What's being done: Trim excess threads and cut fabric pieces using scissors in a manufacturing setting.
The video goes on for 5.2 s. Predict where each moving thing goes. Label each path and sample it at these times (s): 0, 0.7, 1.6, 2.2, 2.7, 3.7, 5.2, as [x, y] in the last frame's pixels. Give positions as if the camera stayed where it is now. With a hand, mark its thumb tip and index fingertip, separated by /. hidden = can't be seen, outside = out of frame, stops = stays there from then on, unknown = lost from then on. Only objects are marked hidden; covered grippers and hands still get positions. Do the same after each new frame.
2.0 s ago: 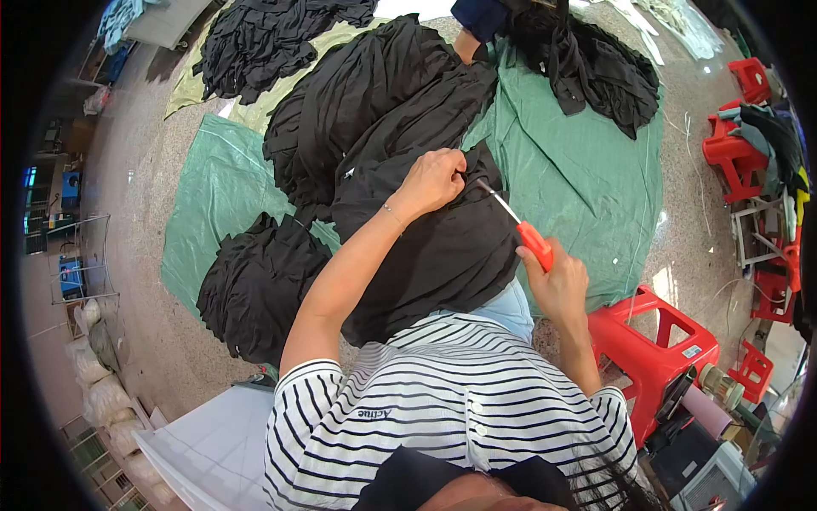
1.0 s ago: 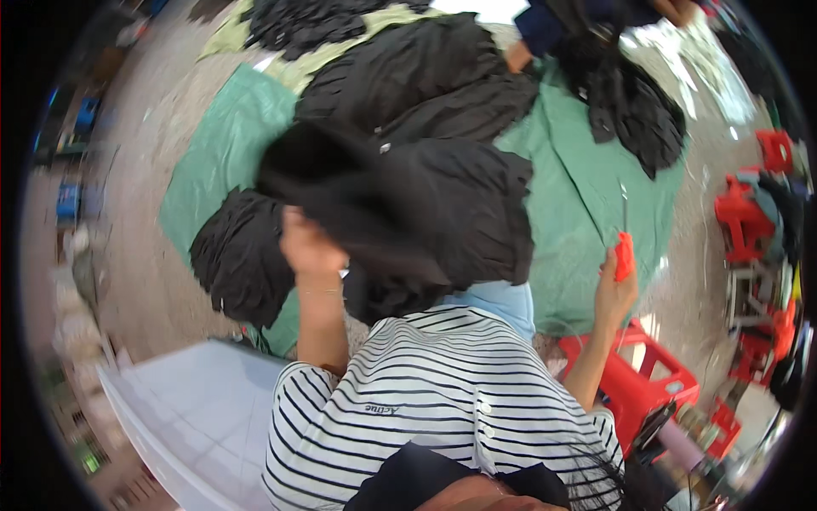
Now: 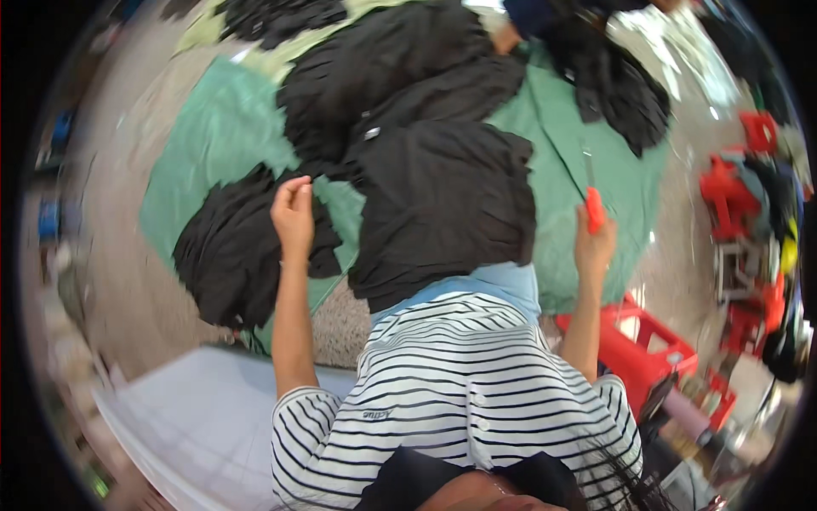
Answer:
red air blow gun with metal nozzle: [594, 204] [566, 223] [633, 181] [567, 262] [547, 292] [552, 266] [571, 307]
black shirt: [444, 207] [455, 210] [448, 204] [427, 233] [424, 232] [427, 235] [419, 222]
left hand: [310, 190]/[308, 183] [451, 153]/[460, 124] [373, 264]/[378, 253] [505, 229]/[513, 223] [496, 222]/[501, 218] [500, 189]/[502, 186] [521, 237]/[513, 225]
right hand: [583, 208]/[594, 204] [558, 241]/[573, 220] [617, 180]/[631, 166] [557, 271]/[575, 252] [541, 300]/[555, 300] [546, 272]/[557, 278] [565, 310]/[577, 316]

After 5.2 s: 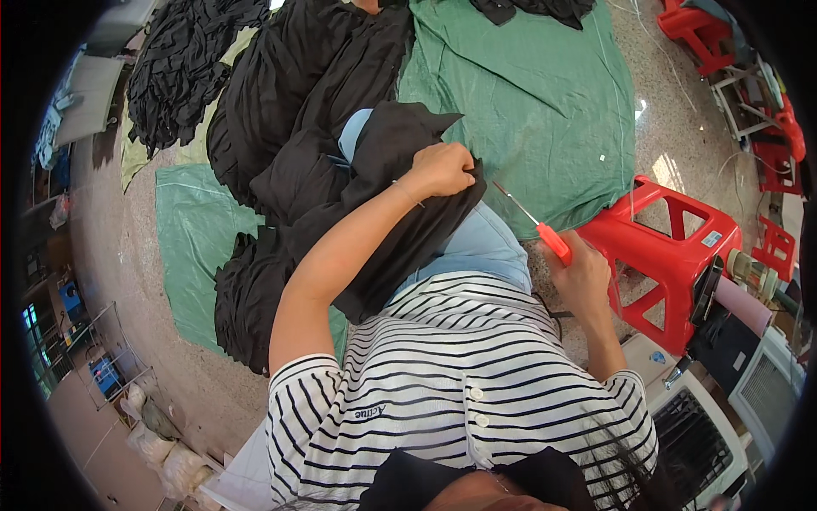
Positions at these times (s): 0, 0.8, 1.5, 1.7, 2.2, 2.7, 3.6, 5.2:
red air blow gun with metal nozzle: [548, 238] [591, 203] [534, 161] [504, 142] [487, 116] [494, 134] [555, 141] [601, 53]
black shirt: [389, 211] [358, 193] [370, 317] [299, 385] [261, 448] [259, 307] stops
black shirt: [300, 176] [300, 176] [300, 176] [300, 176] [300, 176] [300, 176] [368, 225] [375, 214]
left hand: [468, 186]/[456, 177] [396, 178]/[407, 173] [299, 370]/[313, 346] [236, 444]/[232, 431] [205, 502]/outside [267, 266]/[250, 260] [428, 223]/[422, 204] [346, 242]/[326, 226]
right hand: [540, 245]/[560, 244] [574, 206]/[583, 206] [523, 170]/[535, 165] [495, 153]/[505, 143] [475, 128]/[482, 112] [484, 147]/[495, 135] [540, 150]/[553, 142] [592, 72]/[590, 35]

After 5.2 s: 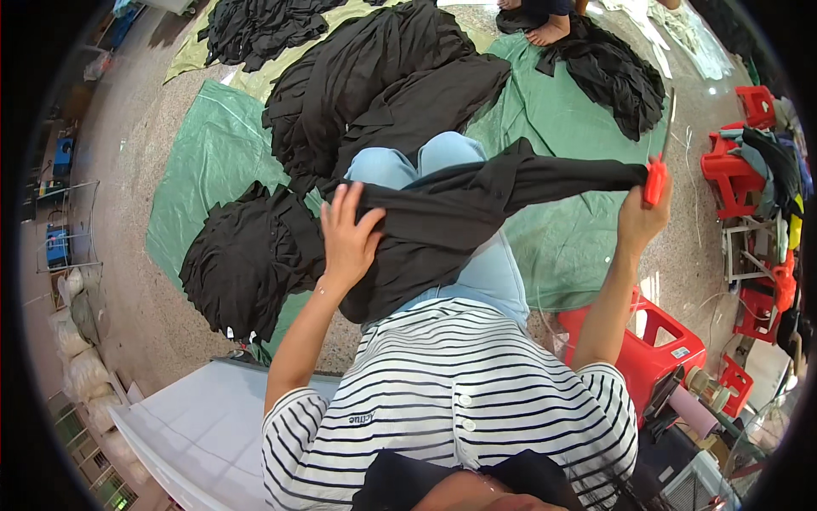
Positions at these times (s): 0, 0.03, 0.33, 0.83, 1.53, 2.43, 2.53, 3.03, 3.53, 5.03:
red air blow gun with metal nozzle: [656, 175] [658, 177] [632, 175] [563, 174] [526, 276] [544, 272] [539, 269] [534, 259] [497, 264] [520, 246]
black shirt: [434, 224] [432, 224] [434, 219] [431, 229] [435, 231] [435, 242] [435, 242] [430, 240] [431, 225] [429, 231]
left hand: [377, 237]/[368, 213] [377, 232]/[373, 217] [305, 240]/[305, 235] [340, 246]/[338, 246] [462, 210]/[467, 203] [484, 188]/[488, 188] [483, 188]/[487, 186] [483, 184]/[486, 183] [438, 240]/[452, 229] [464, 178]/[462, 182]
right hand: [643, 186]/[655, 158] [644, 188]/[656, 161] [623, 186]/[631, 162] [555, 187]/[563, 179] [517, 286]/[534, 275] [532, 278]/[549, 280] [530, 277]/[546, 280] [523, 267]/[543, 273] [487, 269]/[515, 243] [512, 254]/[529, 253]

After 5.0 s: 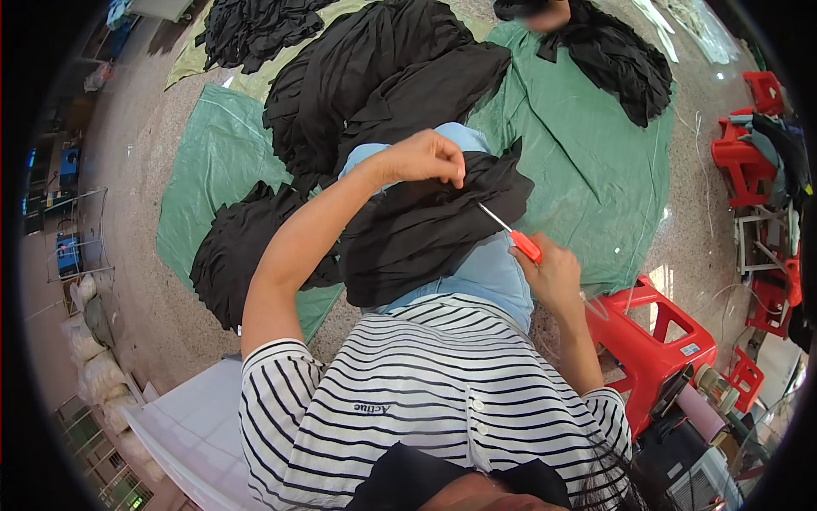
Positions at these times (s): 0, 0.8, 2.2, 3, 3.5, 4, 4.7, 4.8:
red air blow gun with metal nozzle: [521, 241] [524, 259] [521, 227] [537, 221] [586, 221] [579, 199] [543, 209] [531, 222]
black shirt: [428, 227] [428, 230] [425, 212] [430, 216] [419, 222] [330, 175] [254, 261] [253, 258]
left hand: [460, 173]/[459, 177] [461, 208]/[458, 201] [429, 126]/[421, 124] [474, 183]/[480, 164] [502, 245]/[517, 191] [251, 259]/[240, 241] [217, 245]/[216, 239] [277, 208]/[277, 201]
right hand: [513, 250]/[531, 248] [517, 266]/[535, 264] [509, 232]/[531, 234] [525, 225]/[546, 232] [573, 222]/[584, 226] [561, 201]/[574, 188] [540, 216]/[545, 196] [529, 228]/[535, 202]

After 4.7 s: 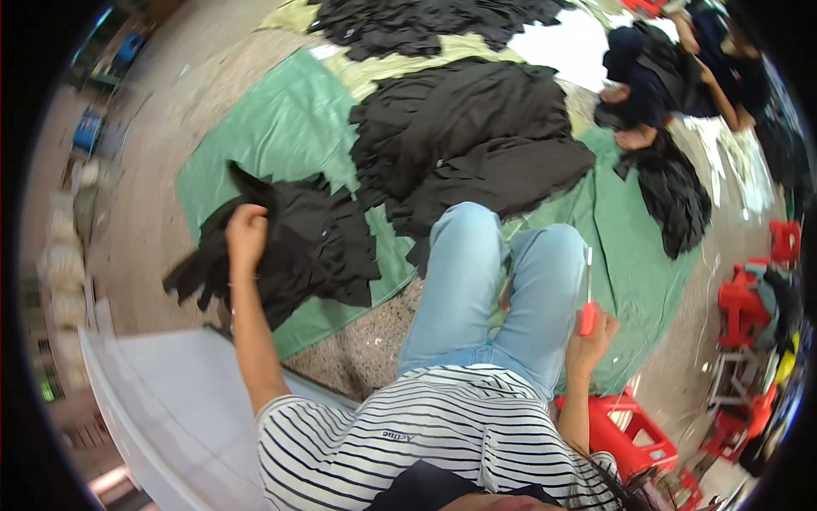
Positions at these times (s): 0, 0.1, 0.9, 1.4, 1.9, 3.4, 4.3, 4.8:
red air blow gun with metal nozzle: [587, 313] [573, 321] hidden hidden [562, 351] [611, 281] [723, 400] [623, 219]
bundle of black shirts: hidden hidden [468, 119] [475, 104] [354, 97] [516, 294] [517, 284] [517, 284]
black shirt: hidden hidden hidden hidden hidden hidden [567, 377] [502, 288]
left hand: [259, 218]/[260, 211] [338, 211]/[339, 203] [529, 119]/[527, 73] [492, 82]/[474, 70] [268, 101]/[284, 75] [482, 362]/[481, 331] [408, 318]/[408, 316] [412, 244]/[410, 234]
right hand: [582, 318]/[593, 303] [570, 325]/[584, 306] [548, 372]/[565, 365] [550, 372]/[567, 366] [557, 341]/[574, 327] [599, 283]/[601, 281] [713, 383]/[727, 374] [603, 227]/[616, 207]

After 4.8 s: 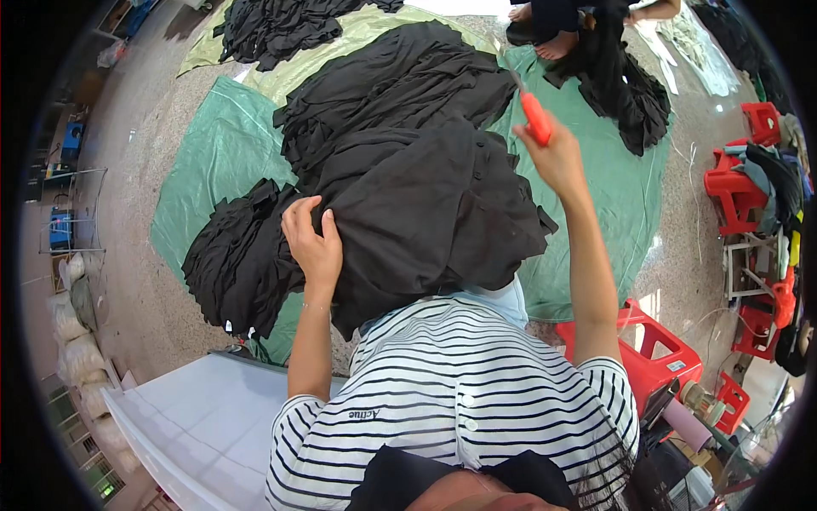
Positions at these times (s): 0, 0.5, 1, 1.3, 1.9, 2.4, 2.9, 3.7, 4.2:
red air blow gun with metal nozzle: [534, 114] [551, 244] [540, 247] [556, 221] [542, 207] [576, 275] [547, 286] [566, 304] [592, 295]
black shirt: [428, 224] [448, 233] [446, 231] [454, 231] [450, 228] [439, 236] [443, 235] [441, 233] [444, 226]
left hand: [326, 210]/[320, 201] [470, 191]/[472, 181] [469, 186]/[471, 178] [487, 158]/[484, 146] [474, 156]/[471, 146] [493, 223]/[494, 207] [497, 211]/[490, 203] [512, 217]/[509, 221] [534, 229]/[510, 210]
right hand: [513, 129]/[524, 106] [539, 251]/[558, 245] [532, 256]/[557, 260] [546, 230]/[567, 230] [535, 219]/[561, 224] [562, 280]/[579, 278] [540, 295]/[558, 299] [555, 311]/[571, 318] [576, 293]/[588, 296]

